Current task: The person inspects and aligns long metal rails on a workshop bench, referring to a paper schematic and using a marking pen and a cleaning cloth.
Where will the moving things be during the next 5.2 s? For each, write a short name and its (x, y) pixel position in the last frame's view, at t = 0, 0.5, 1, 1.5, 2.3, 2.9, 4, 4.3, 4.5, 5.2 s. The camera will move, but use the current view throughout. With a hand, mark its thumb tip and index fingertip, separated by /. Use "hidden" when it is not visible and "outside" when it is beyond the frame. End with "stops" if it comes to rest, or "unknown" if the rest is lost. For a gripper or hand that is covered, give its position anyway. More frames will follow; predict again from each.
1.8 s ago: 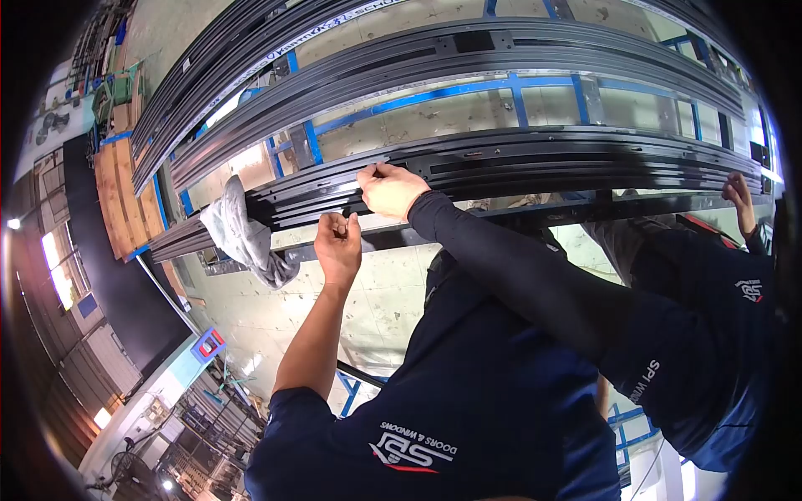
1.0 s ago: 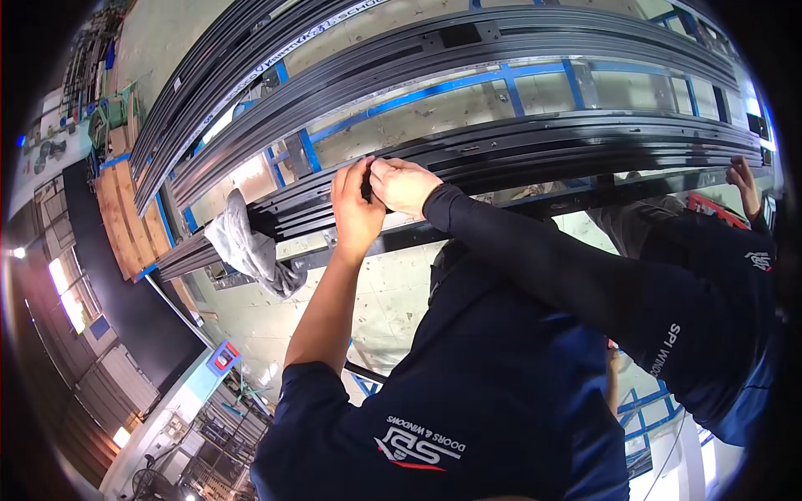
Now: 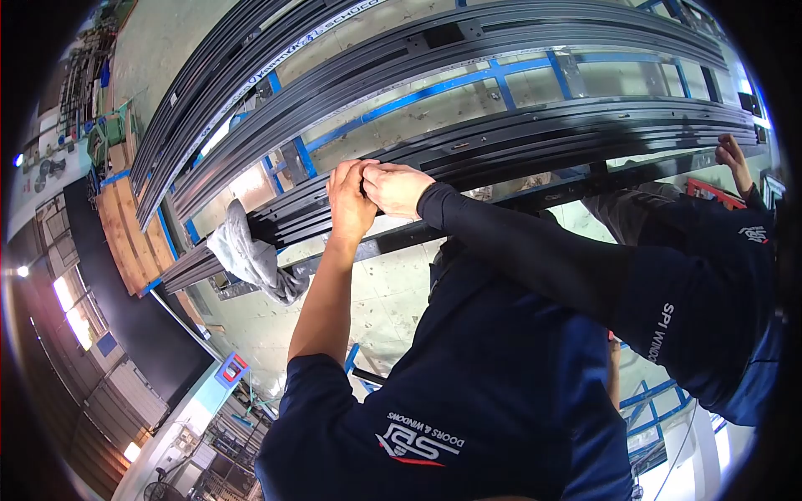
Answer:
red caulking gun: hidden hidden hidden hidden hidden hidden (612, 305) (613, 295) (621, 270) (613, 205)
left hand: (375, 182)/(376, 162) (376, 184)/(378, 163) (509, 188)/(495, 161) (560, 185)/(519, 168) (532, 186)/(495, 169) (530, 190)/(497, 160) (383, 173)/(375, 163) (381, 171)/(376, 163) stops
right hand: (385, 189)/(385, 176) (383, 187)/(388, 177) (372, 191)/(379, 187) (363, 182)/(370, 195) (383, 159)/(369, 175) (385, 185)/(355, 205) (614, 305)/(601, 313) (617, 292)/(605, 301) (614, 269)/(611, 277) (610, 204)/(612, 206)

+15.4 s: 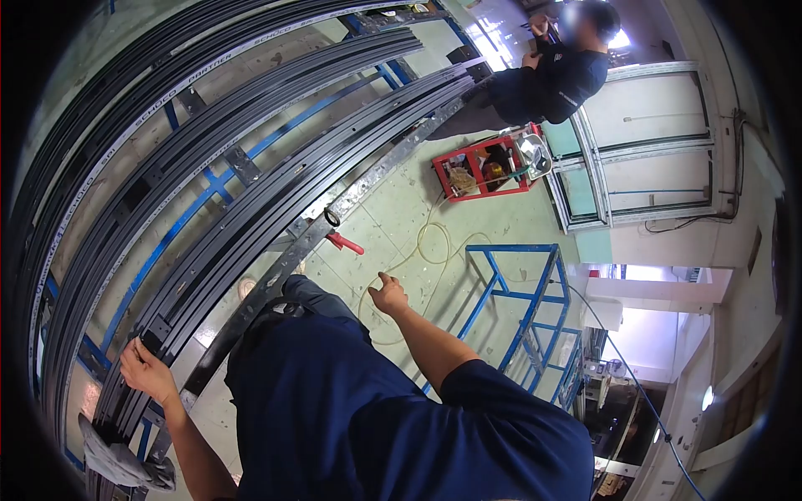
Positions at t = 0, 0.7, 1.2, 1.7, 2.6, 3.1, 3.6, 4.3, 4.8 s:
right hand: (368, 290)/(381, 273) (384, 294)/(391, 287) (367, 292)/(381, 275) (371, 286)/(381, 271) (375, 285)/(384, 268) (375, 282)/(385, 264) (373, 290)/(384, 272) (363, 291)/(369, 273) (255, 260)/(238, 235)

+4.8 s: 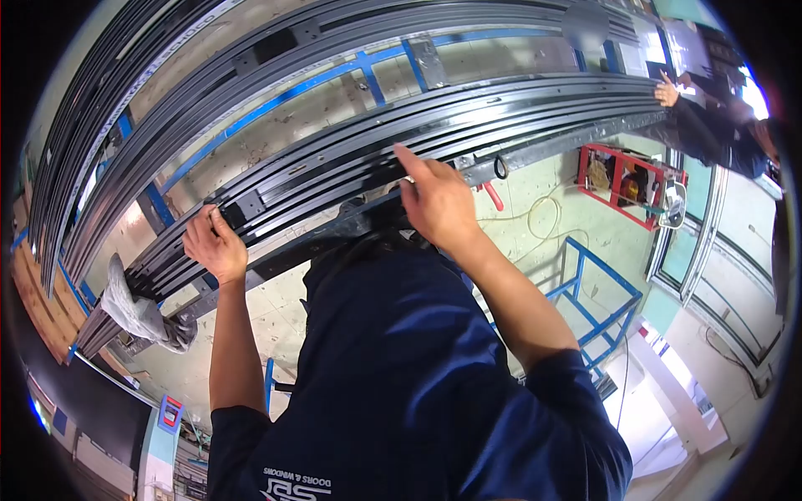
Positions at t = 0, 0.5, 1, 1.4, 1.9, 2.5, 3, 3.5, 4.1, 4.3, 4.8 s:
right hand: (409, 181)/(403, 146) (402, 170)/(394, 136) (403, 168)/(396, 134) (403, 172)/(393, 133) (402, 171)/(393, 134) (404, 170)/(389, 132) (406, 171)/(390, 131) (404, 171)/(393, 134) stops

